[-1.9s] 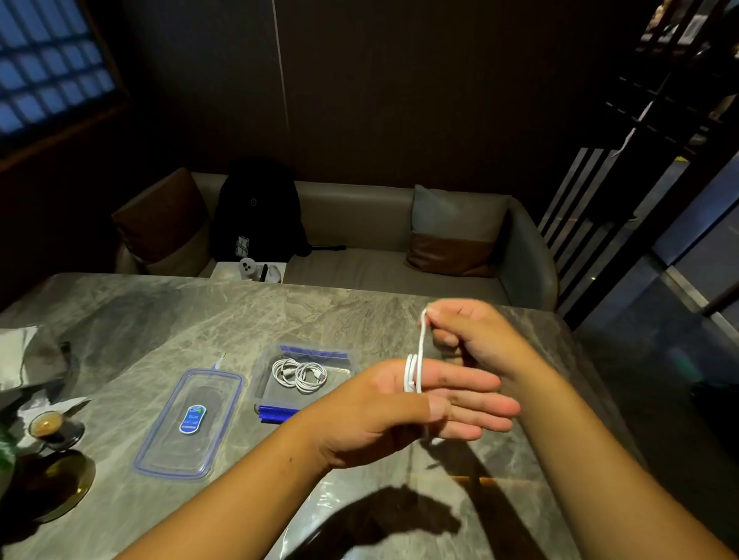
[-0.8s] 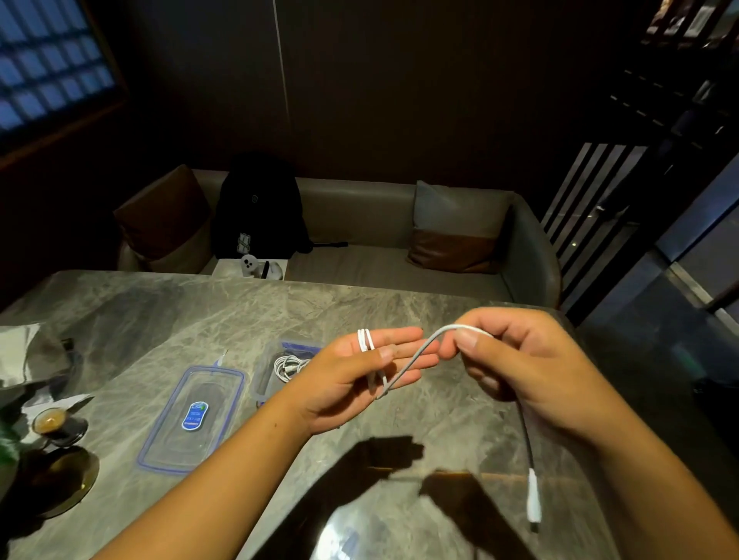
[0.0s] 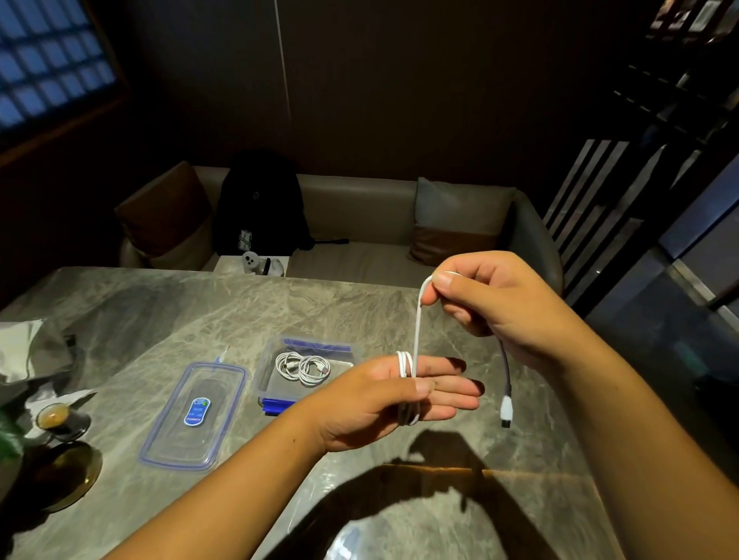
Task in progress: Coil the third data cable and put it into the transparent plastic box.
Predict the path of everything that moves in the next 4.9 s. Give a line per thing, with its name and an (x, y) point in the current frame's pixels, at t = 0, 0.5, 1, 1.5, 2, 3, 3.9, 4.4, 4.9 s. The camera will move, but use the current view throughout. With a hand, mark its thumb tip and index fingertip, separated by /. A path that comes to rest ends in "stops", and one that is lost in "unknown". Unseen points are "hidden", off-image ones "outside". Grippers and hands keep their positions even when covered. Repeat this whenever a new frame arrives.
white data cable: (411, 369) (415, 366) (378, 347) (379, 369) (395, 382) (420, 387) (405, 384) (411, 388) (415, 397)
left hand: (436, 381)/(463, 366) (444, 372)/(487, 369) (394, 320)/(433, 305) (395, 341)/(420, 332) (410, 366)/(434, 358) (439, 398)/(474, 394) (419, 355)/(453, 411) (410, 352)/(431, 378) (404, 382)/(417, 380)
right hand: (434, 273)/(422, 303) (411, 298)/(410, 322) (384, 371)/(390, 403) (389, 406)/(406, 435) (421, 365)/(432, 377) (412, 339)/(413, 340) (412, 349)/(405, 361) (418, 348)/(417, 362) (427, 354)/(425, 370)

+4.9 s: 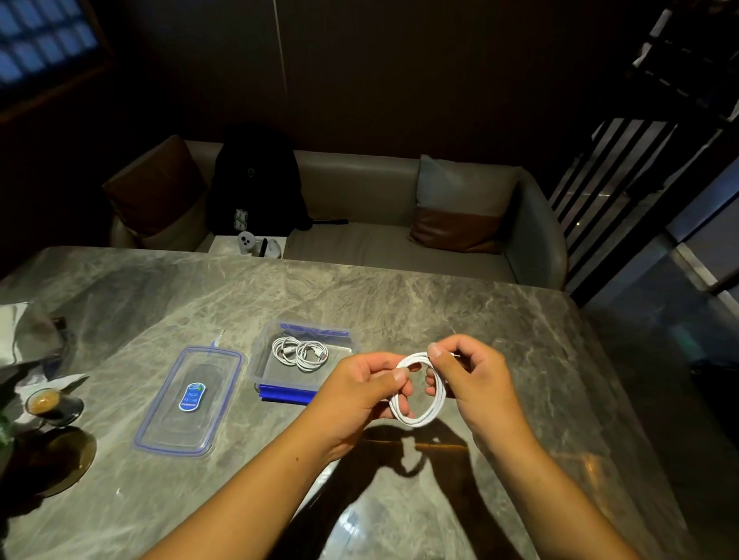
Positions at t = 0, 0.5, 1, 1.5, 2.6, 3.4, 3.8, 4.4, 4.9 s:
white data cable: (417, 390) (405, 395) (408, 401) (414, 402) (389, 406) (389, 394) (390, 396) (362, 390) (323, 354)
left hand: (405, 374)/(419, 372) (395, 373)/(417, 368) (401, 376)/(423, 370) (410, 377)/(429, 369) (391, 384)/(402, 384) (387, 371)/(399, 364) (382, 374)/(398, 370) (350, 369)/(359, 364) (307, 347)/(305, 341)
right hand: (430, 346)/(427, 362) (418, 371)/(417, 375) (416, 385)/(412, 369) (431, 369)/(415, 364) (435, 362)/(420, 371) (399, 390)/(402, 395) (406, 384)/(396, 385) (374, 381)/(372, 380) (330, 353)/(327, 355)

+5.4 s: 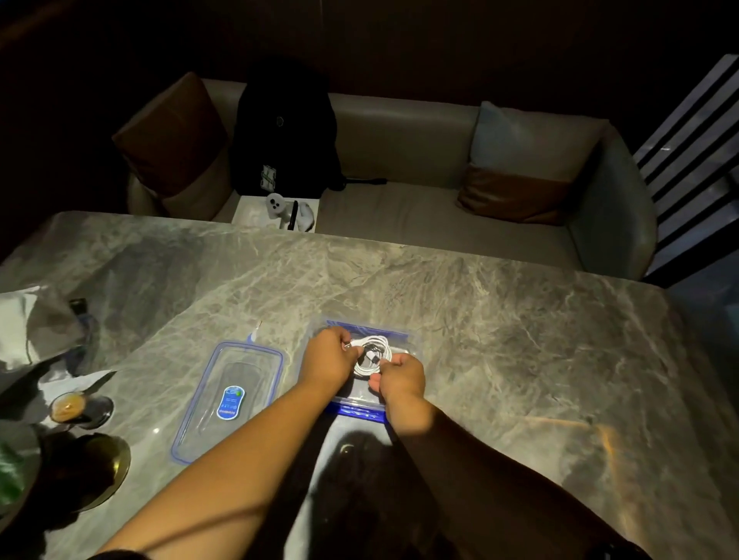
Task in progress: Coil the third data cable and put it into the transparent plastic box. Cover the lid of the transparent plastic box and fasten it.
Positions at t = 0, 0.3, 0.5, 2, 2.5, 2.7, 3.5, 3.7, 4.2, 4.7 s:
clear plastic lid with blue rim: (230, 402) (230, 402) (230, 402) (230, 402) (230, 402) (230, 402) (231, 406) (231, 404) (215, 397) (252, 393)
transparent plastic box with blue latches: (363, 368) (363, 368) (363, 368) (371, 383) (360, 378) stops
left hand: (360, 349)/(352, 349) (360, 355)/(349, 353) (360, 353)/(348, 354) (386, 414)/(376, 387) (330, 444)/(322, 398) (266, 449)/(256, 417) (190, 430)/(184, 413) (194, 427)/(187, 409) (173, 420)/(168, 389) (198, 421)/(183, 385)
right hand: (384, 368)/(379, 366) (377, 370)/(384, 369) (382, 365)/(385, 368) (411, 416)/(421, 380) (366, 441)/(374, 400) (303, 450)/(323, 408) (243, 439)/(265, 421) (245, 428)/(261, 413) (229, 425)/(244, 390) (269, 447)/(282, 396)

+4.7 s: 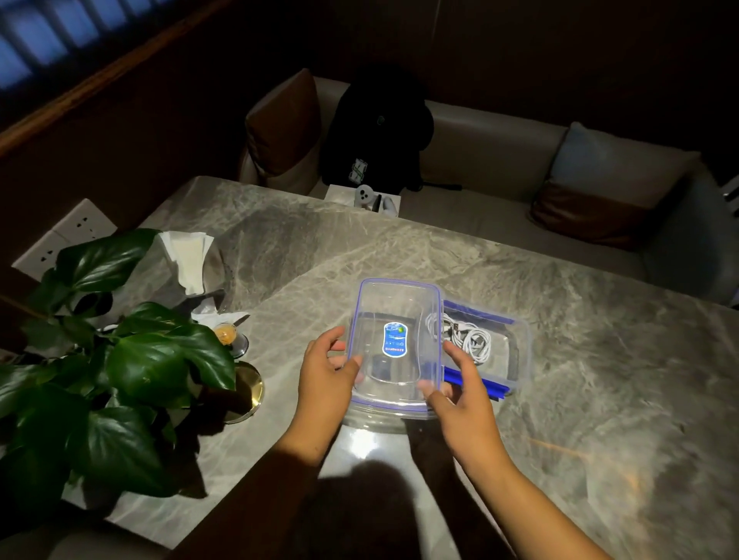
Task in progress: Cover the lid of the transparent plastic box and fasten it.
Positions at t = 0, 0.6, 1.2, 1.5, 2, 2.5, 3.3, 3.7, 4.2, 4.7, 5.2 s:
clear plastic lid with blue rim: (395, 343) (446, 336) (482, 338) (497, 351) (491, 336) (478, 338) (473, 336) (479, 338) (486, 355) (511, 380) (514, 384)
transparent plastic box with blue latches: (476, 350) (476, 350) (476, 350) (476, 350) (476, 350) (476, 350) (471, 346) (479, 348) (482, 363) (506, 388) (512, 392)
left hand: (356, 356)/(343, 325) (421, 356)/(425, 349) (451, 358)/(450, 354) (426, 342)/(422, 318) (445, 325)/(449, 305) (431, 328)/(443, 313) (429, 330)/(424, 315) (439, 346)/(426, 326) (492, 406)/(481, 402) (492, 416)/(468, 420) (487, 408)/(465, 397)
right hand: (423, 386)/(437, 344) (506, 379)/(524, 355) (530, 367)/(533, 355) (555, 364)/(546, 348) (537, 350)/(540, 333) (519, 353)/(517, 340) (517, 351)/(519, 338) (519, 358)/(533, 371) (497, 388)/(499, 392) (531, 418)/(528, 417) (539, 418)/(548, 416)

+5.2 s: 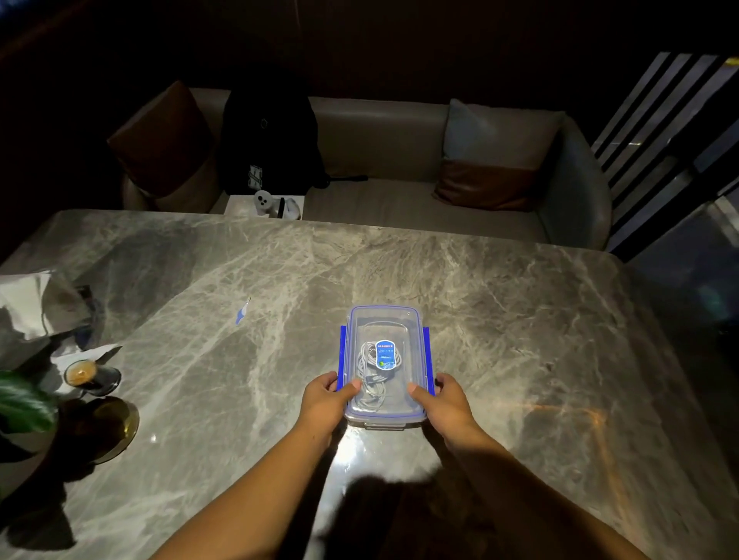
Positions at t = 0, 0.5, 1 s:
left hand: (359, 388)/(345, 383) (357, 385)/(358, 363) (356, 378)/(356, 354)
right hand: (410, 387)/(422, 384) (414, 385)/(418, 370) (414, 383)/(419, 368)

